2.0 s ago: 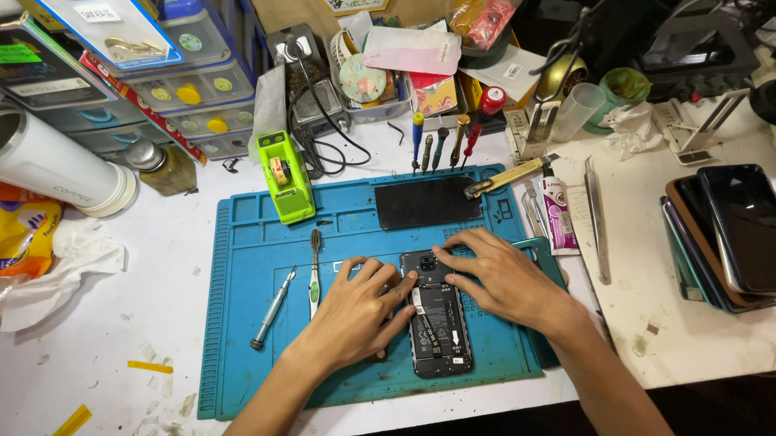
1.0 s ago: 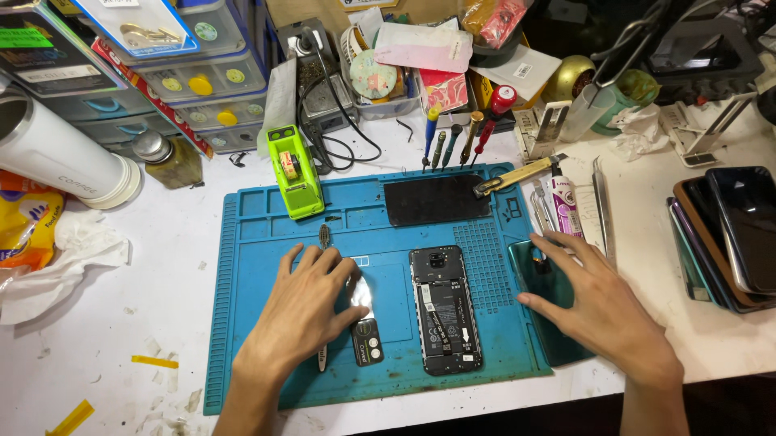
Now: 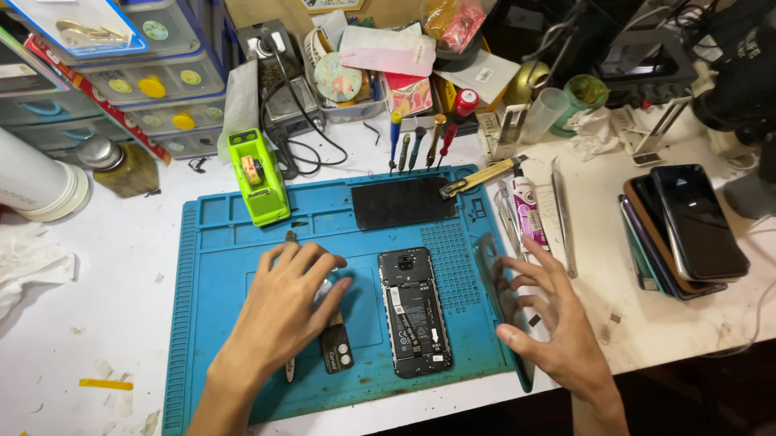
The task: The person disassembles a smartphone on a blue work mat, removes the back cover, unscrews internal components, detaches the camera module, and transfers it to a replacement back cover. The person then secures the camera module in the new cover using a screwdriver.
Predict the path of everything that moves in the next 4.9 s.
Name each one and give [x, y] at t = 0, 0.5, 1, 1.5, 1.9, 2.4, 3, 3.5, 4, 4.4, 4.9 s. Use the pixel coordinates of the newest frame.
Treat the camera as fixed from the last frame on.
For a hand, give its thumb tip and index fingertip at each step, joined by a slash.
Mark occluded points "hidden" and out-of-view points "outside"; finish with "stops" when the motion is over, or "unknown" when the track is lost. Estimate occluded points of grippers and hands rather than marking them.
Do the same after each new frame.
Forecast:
green phone back cover: [506, 310] [450, 320] [411, 367] [424, 381] [453, 374] [478, 318] [489, 312] stops
light blue precision screwdriver: [249, 311] [249, 311] [249, 311] [249, 311] [249, 311] [249, 311] [242, 300] [363, 279] [364, 267] hidden hidden
flat metal pry tool with black handle: [332, 326] [361, 317] stops
left hand: [348, 281]/[340, 269] [455, 363]/[439, 320] [361, 367]/[383, 345] [440, 414]/[381, 339] [453, 401]/[415, 344] [444, 356]/[404, 307] [241, 311]/[230, 311] [371, 284]/[358, 286] [352, 278]/[369, 279] [402, 268]/[411, 268] [407, 269]/[413, 261]
right hand: [501, 326]/[527, 240] [448, 338]/[464, 259] [432, 361]/[421, 327] [428, 360]/[424, 353] [470, 346]/[471, 333] [493, 304]/[496, 272] [495, 286]/[505, 253] [496, 286]/[505, 258] [425, 302]/[412, 256] [424, 285]/[424, 258] [429, 283]/[432, 266]

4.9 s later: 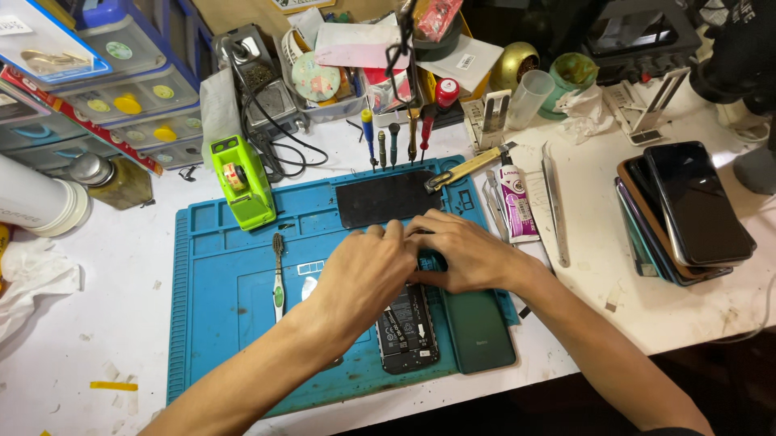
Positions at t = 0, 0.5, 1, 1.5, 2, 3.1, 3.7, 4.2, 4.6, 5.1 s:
left hand: [388, 265]/[394, 257] [371, 282]/[401, 259] [373, 282]/[399, 259] [368, 268]/[386, 252] [350, 274]/[365, 265] [349, 277]/[349, 271] [344, 274]/[344, 271] [351, 275]/[351, 274] stops
right hand: [411, 277]/[414, 260] [413, 275]/[410, 257] [418, 276]/[410, 256] [412, 273]/[409, 253] [415, 272]/[402, 254] [410, 267]/[402, 252] [406, 270]/[401, 257] [400, 273]/[398, 267] [398, 270]/[399, 270] [393, 267]/[392, 267]

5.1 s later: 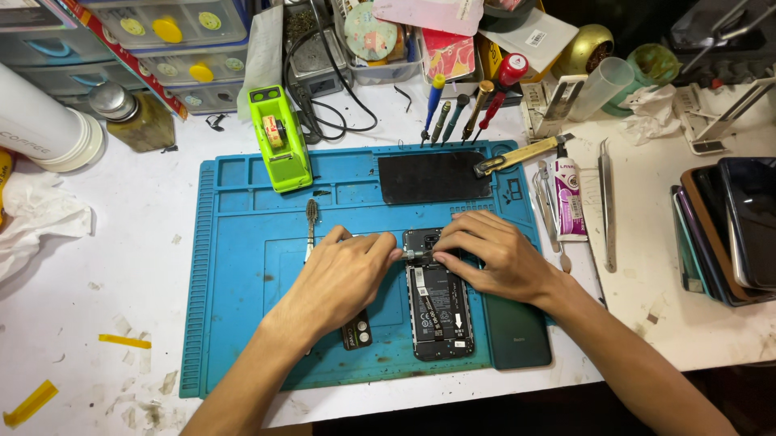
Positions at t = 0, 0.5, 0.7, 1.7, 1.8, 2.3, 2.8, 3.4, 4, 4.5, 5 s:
light blue precision screwdriver: [398, 254] [399, 257] [397, 256] [398, 255] [398, 255] [399, 258] [400, 260] [403, 259] [403, 260] [370, 243] [372, 244]
left hand: [395, 254]/[389, 260] [397, 256]/[391, 265] [394, 253]/[390, 263] [389, 249]/[384, 262] [390, 250]/[386, 262] [391, 250]/[388, 269] [393, 252]/[391, 270] [399, 254]/[397, 261] [400, 256]/[397, 262] [377, 246]/[366, 245] [378, 241]/[368, 248]
right hand: [439, 253]/[438, 253] [439, 255]/[443, 257] [439, 255]/[439, 255] [443, 251]/[434, 248] [442, 251]/[434, 250] [443, 255]/[435, 252] [441, 256]/[434, 254] [434, 262]/[431, 258] [432, 259]/[430, 256] [435, 266]/[434, 229] [440, 271]/[441, 234]

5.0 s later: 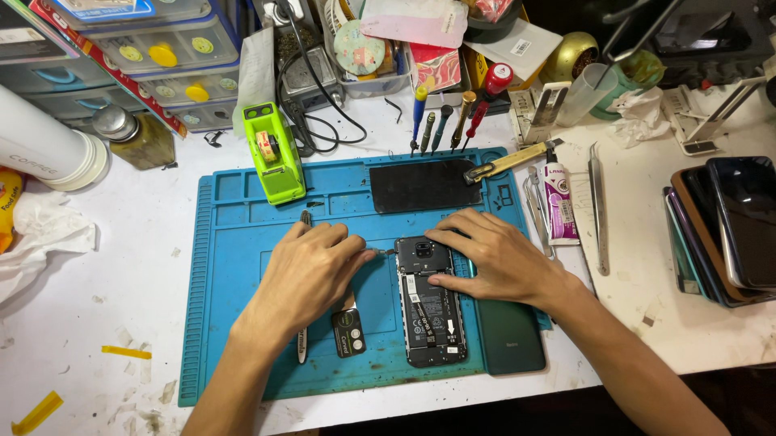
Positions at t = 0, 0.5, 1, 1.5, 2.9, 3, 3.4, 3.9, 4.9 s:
light blue precision screwdriver: [363, 253] [372, 245] hidden hidden hidden hidden hidden hidden [382, 245]
left hand: [368, 251]/[359, 257] [381, 243]/[372, 248] [393, 240]/[400, 234] [402, 255]/[408, 247] [379, 258]/[413, 238] [371, 248]/[396, 235] [379, 240]/[402, 227] [369, 242]/[412, 218] [391, 251]/[394, 249]
right hand: [431, 278]/[431, 241] [442, 273]/[441, 241] [441, 274]/[441, 243] [436, 274]/[441, 242] [437, 270]/[439, 244] [435, 272]/[436, 243] [434, 272]/[439, 244] [437, 271]/[439, 243] [435, 261]/[437, 262]

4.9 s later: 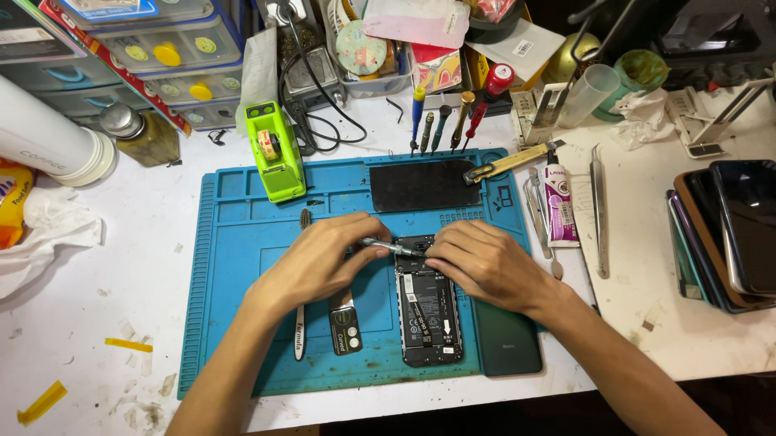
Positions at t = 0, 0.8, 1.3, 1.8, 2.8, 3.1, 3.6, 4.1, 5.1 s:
left hand: [387, 249]/[390, 247] [394, 249]/[392, 251] [382, 245]/[372, 252] [411, 245]/[417, 254] [410, 236]/[414, 233] [405, 251]/[427, 232] [393, 236]/[406, 227] [360, 254]/[366, 249] [376, 257]/[374, 266]
right hand: [432, 260]/[434, 261] [430, 254]/[430, 257] [430, 269]/[428, 241] [437, 268]/[439, 242] [441, 270]/[445, 248] [440, 269]/[445, 247] [439, 268]/[443, 244] [439, 266]/[439, 242] [438, 265]/[434, 241]

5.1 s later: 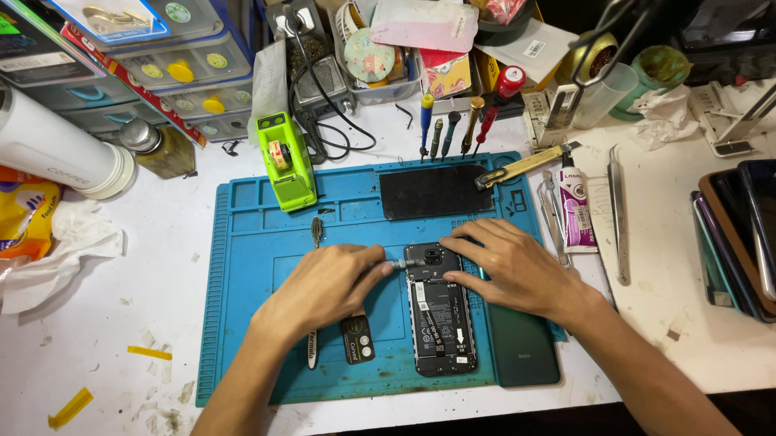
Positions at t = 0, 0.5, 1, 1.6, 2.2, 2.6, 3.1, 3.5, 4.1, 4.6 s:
light blue precision screwdriver: [390, 265] [388, 269] [406, 284] [412, 276] [400, 264] [404, 272] [409, 269] [370, 251] stops
left hand: [386, 267]/[385, 276] [385, 269]/[378, 283] [410, 286]/[394, 306] [413, 286]/[377, 302] [391, 269]/[391, 274] [398, 275]/[400, 277] [403, 274]/[399, 282] [378, 250]/[369, 251] stops
right hand: [449, 274]/[445, 249] [450, 274]/[446, 250] [450, 273]/[445, 249] [448, 278]/[443, 245] [445, 269]/[439, 252] [447, 266]/[438, 265] [447, 262]/[439, 259] [449, 265]/[446, 257] stops

